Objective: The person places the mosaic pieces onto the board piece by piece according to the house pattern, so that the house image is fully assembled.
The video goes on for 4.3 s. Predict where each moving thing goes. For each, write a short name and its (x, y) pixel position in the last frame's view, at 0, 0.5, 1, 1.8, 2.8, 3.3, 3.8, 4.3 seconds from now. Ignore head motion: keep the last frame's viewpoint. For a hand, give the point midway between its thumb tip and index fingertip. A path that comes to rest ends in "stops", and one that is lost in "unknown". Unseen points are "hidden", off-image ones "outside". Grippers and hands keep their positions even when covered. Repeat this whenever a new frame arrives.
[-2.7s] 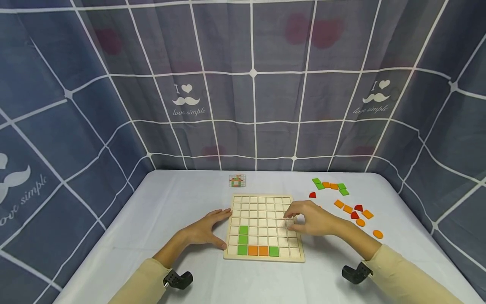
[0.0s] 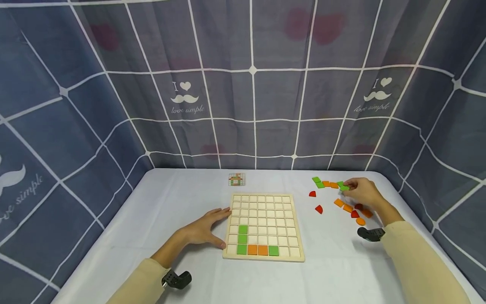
green square tile: (344, 188) (327, 189) (307, 195) (280, 221) (273, 240) stops
right hand: (344, 189) (326, 191) (308, 197) (279, 224) (271, 244) (271, 244) (283, 226) (310, 191)

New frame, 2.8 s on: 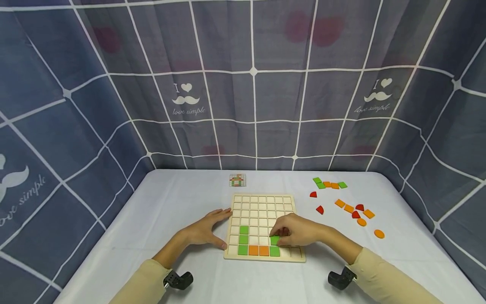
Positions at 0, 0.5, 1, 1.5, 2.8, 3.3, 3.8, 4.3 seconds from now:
green square tile: (342, 185) (342, 185) (342, 185) hidden (343, 187) (343, 182) (328, 183) (310, 191)
right hand: (272, 244) (272, 244) (284, 227) (311, 192) (343, 188) (344, 183) (328, 185) (310, 193)

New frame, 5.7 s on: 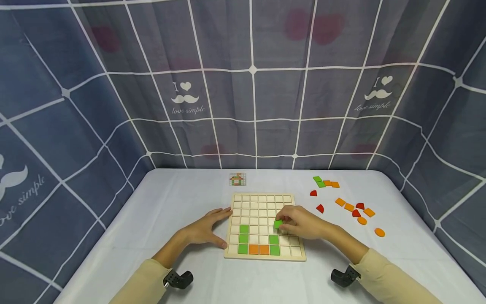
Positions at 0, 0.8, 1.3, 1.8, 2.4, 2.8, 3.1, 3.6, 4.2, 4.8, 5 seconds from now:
orange square tile: (328, 183) (328, 183) (328, 183) (328, 183) (328, 183) (328, 183) (327, 182) (327, 183) (329, 182) (308, 180) (298, 182)
right hand: (276, 228) (271, 233) (270, 233) (281, 217) (314, 182) (323, 182) (323, 184) (326, 184) (328, 182) (307, 182) (297, 184)

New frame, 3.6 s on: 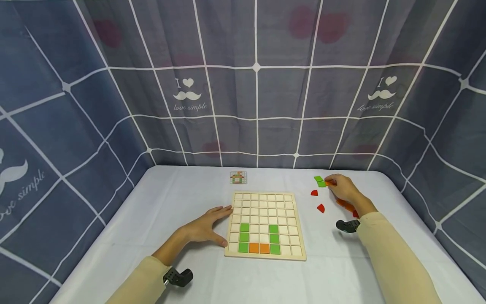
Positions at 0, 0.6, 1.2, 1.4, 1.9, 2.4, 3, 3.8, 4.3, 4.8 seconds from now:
orange square tile: (329, 183) (331, 182) (309, 180) (300, 182) (273, 205) (252, 217) (245, 219) stops
right hand: (327, 184) (330, 182) (309, 181) (298, 184) (270, 206) (248, 219) (241, 221) (246, 221) (273, 210) (313, 200)

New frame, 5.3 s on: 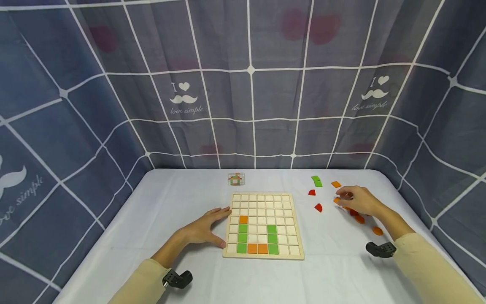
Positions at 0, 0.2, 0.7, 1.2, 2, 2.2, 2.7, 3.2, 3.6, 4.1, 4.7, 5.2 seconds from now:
orange square tile: (337, 200) (338, 200) (338, 200) (332, 198) (296, 201) (285, 205) (263, 216) (252, 220) stops
right hand: (336, 200) (338, 204) (340, 203) (333, 200) (297, 203) (286, 208) (261, 219) (250, 223) (250, 223) (257, 213) (295, 201) (316, 200)

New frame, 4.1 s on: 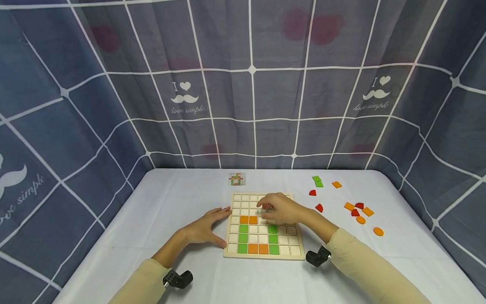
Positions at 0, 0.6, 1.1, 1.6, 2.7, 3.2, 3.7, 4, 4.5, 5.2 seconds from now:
orange square tile: (349, 206) hidden hidden hidden (349, 205) (339, 197) (316, 195) (300, 199) (276, 211) (263, 220)
right hand: (258, 213) (296, 202) (316, 200) (332, 200) (350, 209) (340, 201) (315, 199) (299, 203) (276, 215) (260, 224)

